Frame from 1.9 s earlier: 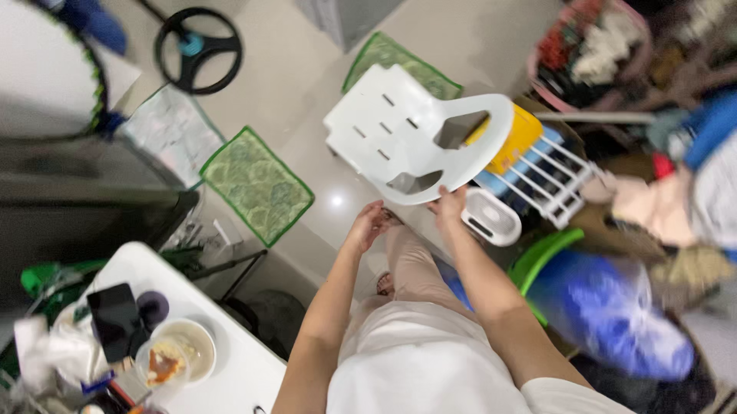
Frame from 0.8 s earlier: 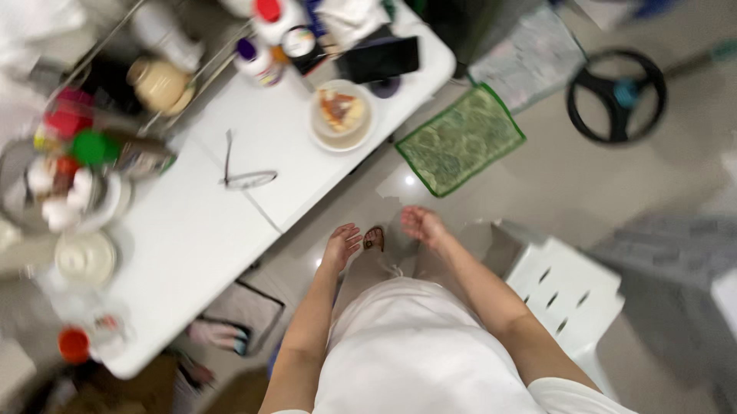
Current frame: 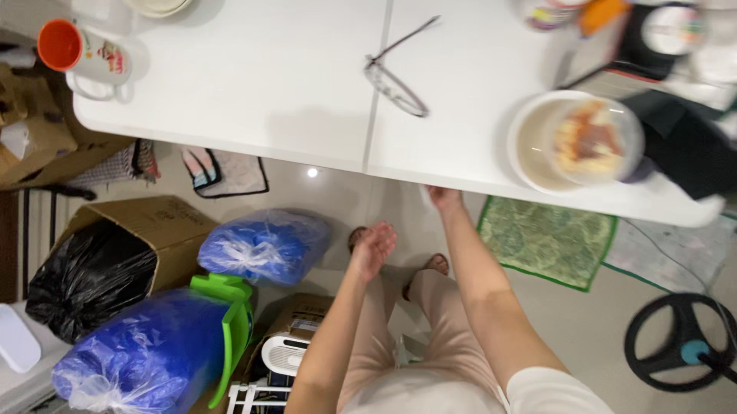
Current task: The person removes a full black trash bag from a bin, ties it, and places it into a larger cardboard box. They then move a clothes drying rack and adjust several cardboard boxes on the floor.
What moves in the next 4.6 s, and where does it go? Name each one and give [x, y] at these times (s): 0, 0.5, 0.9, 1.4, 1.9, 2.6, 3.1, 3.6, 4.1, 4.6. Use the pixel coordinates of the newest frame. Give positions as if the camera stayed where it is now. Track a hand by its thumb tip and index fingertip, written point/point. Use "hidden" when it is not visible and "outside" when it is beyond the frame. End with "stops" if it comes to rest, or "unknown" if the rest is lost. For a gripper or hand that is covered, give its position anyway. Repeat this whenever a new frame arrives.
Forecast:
large black storage tub: hidden hidden hidden hidden hidden [360, 232] [422, 230] stops
round dark gray lid: hidden hidden hidden [430, 196] [418, 230] [488, 257] [520, 314] [503, 307] [508, 289] [507, 294]
black trash bag: hidden hidden hidden hidden hidden hidden [434, 203] [434, 203] [428, 207] [393, 197]
left hand: [376, 231]/[383, 224] [336, 234]/[344, 230] [324, 247]/[330, 244] [340, 240]/[342, 236] [338, 257]/[339, 257] [390, 306]/[397, 298] [381, 274]/[381, 270] [407, 221]/[406, 208] [401, 212]/[398, 211] [395, 211]/[390, 194]
right hand: [447, 159]/[431, 157] [443, 130]/[427, 125] [459, 157]/[442, 147] [449, 278]/[426, 260] [461, 321]/[445, 308] [521, 363]/[528, 351] outside/[512, 399] [497, 413]/[498, 402] [501, 394]/[500, 386] [493, 399]/[492, 392]

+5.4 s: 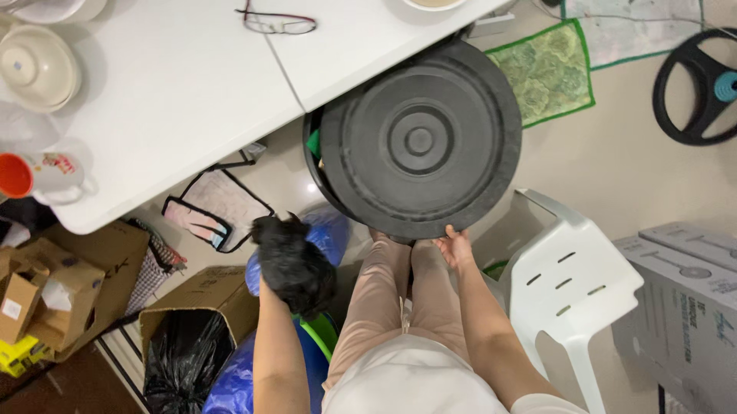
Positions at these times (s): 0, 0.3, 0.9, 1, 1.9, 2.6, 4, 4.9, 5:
white plastic chair: [562, 294] [562, 294] [562, 294] [562, 294] [562, 294] [562, 294] [571, 308] [461, 174] [452, 167]
round dark gray lid: [419, 140] [394, 141] [391, 125] [388, 122] [390, 80] hidden [429, 94] hidden hidden
black trash bag: [294, 265] [332, 267] [398, 249] [393, 246] [342, 152] [355, 197] [425, 273] [373, 247] [357, 249]
left hand: [279, 238]/[280, 228] [318, 241]/[314, 231] [382, 220]/[368, 213] [379, 218]/[364, 208] [323, 116]/[315, 114] [337, 179]/[342, 169] [451, 266]/[454, 253] [391, 228]/[384, 210] [367, 231]/[361, 217]
right hand: [447, 225]/[455, 214] [434, 216]/[436, 223] [440, 201]/[458, 196] [436, 199]/[452, 193] [383, 104]/[391, 102] [372, 94]/[378, 86] [564, 399]/[567, 396] [494, 262]/[499, 254] [494, 248]/[496, 240]

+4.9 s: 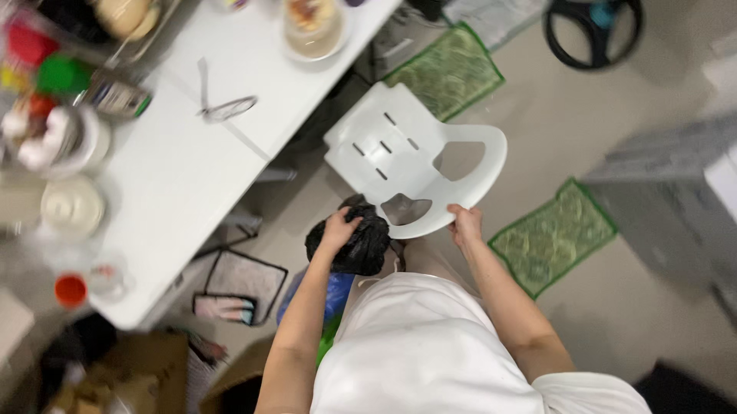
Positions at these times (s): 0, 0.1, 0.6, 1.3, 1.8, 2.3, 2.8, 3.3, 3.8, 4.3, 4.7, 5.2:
white plastic chair: [405, 161] [396, 159] [362, 145] [362, 145] hidden hidden hidden hidden hidden hidden hidden hidden
black trash bag: [355, 239] [342, 245] [311, 248] [197, 370] [215, 389] [186, 384] outside outside outside outside outside outside
black trash bag: hidden hidden hidden hidden hidden outside [283, 393] outside outside outside outside outside
left hand: [360, 217]/[351, 207] [343, 226]/[336, 220] [281, 262]/[279, 254] outside outside outside outside/[265, 402] outside outside outside outside outside
right hand: [449, 209]/[452, 203] [444, 199]/[444, 194] [385, 241]/[383, 231] [203, 316]/[189, 316] [186, 349]/[165, 381] [161, 317]/[154, 330] [178, 402]/outside outside outside outside outside outside

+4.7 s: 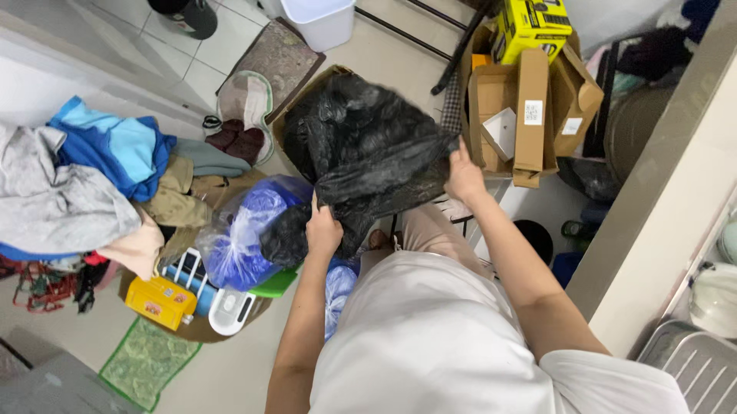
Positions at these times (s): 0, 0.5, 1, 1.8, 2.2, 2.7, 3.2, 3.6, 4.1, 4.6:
black trash bag: [374, 149] [403, 102] outside outside outside outside outside outside outside outside
black trash bag: [290, 239] [306, 168] [381, 78] [350, 18] outside outside [279, 40] [265, 22] [277, 52] [270, 47]
left hand: [333, 222]/[325, 200] [345, 164]/[344, 129] [422, 78]/[424, 57] [392, 11]/outside outside outside [304, 26]/[281, 16] [291, 4]/outside [301, 36]/[284, 23] [296, 32]/[284, 20]
right hand: [450, 186]/[455, 157] [461, 104]/[467, 76] [534, 21]/outside [509, 42]/[513, 16] outside outside outside outside outside outside

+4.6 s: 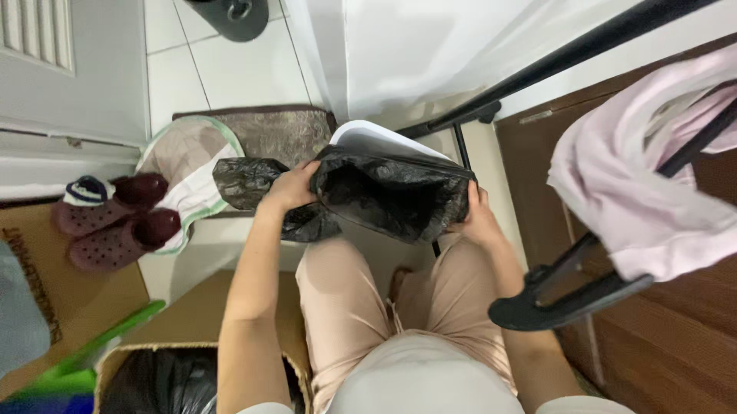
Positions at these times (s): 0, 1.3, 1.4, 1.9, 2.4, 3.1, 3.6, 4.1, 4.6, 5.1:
black trash bag: [256, 187] [282, 204] [287, 206] [291, 208] [303, 179] [231, 177] [59, 311] outside outside outside
small white rectangular bin: [386, 155] [384, 195] [385, 195] [387, 189] [402, 193] [396, 186] stops
left hand: [315, 198]/[317, 163] [311, 185]/[316, 183] [313, 186]/[319, 183] [324, 190]/[329, 179] [344, 167]/[353, 155] [146, 142]/[176, 129] [32, 364]/[42, 355] outside unknown
right hand: [450, 232]/[472, 180] [436, 229]/[424, 224] [431, 225]/[421, 221] [434, 226]/[443, 215] [414, 242]/[409, 236] [321, 284]/[321, 263] [47, 226]/[69, 181] outside outside outside

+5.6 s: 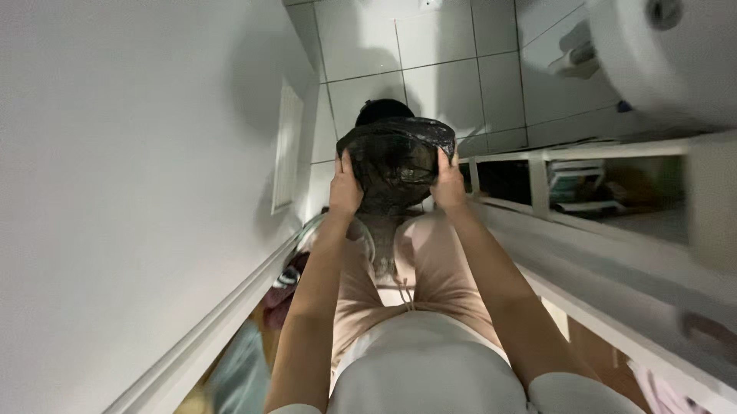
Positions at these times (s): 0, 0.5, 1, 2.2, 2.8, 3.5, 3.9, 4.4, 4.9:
black trash bag: [395, 161] [385, 138] [395, 131] [390, 134] [388, 136] [398, 124] [454, 100] [509, 120] [491, 96]
small round black bin: [385, 115] [385, 115] [385, 115] [385, 115] [385, 115] [399, 122] [457, 98] [511, 121] [492, 95]
left hand: [352, 183]/[342, 146] [363, 142]/[350, 118] [362, 125]/[366, 118] [360, 156]/[362, 153] [366, 170]/[366, 164] [355, 139]/[355, 136] [356, 152]/[355, 150] [371, 166]/[370, 164] [354, 154]/[348, 145]
right hand: [437, 184]/[441, 140] [409, 148]/[400, 128] [420, 124]/[418, 113] [417, 168]/[418, 157] [419, 160]/[417, 153] [418, 141]/[425, 137] [458, 124]/[469, 130] [495, 120]/[494, 130] [387, 117]/[384, 115]

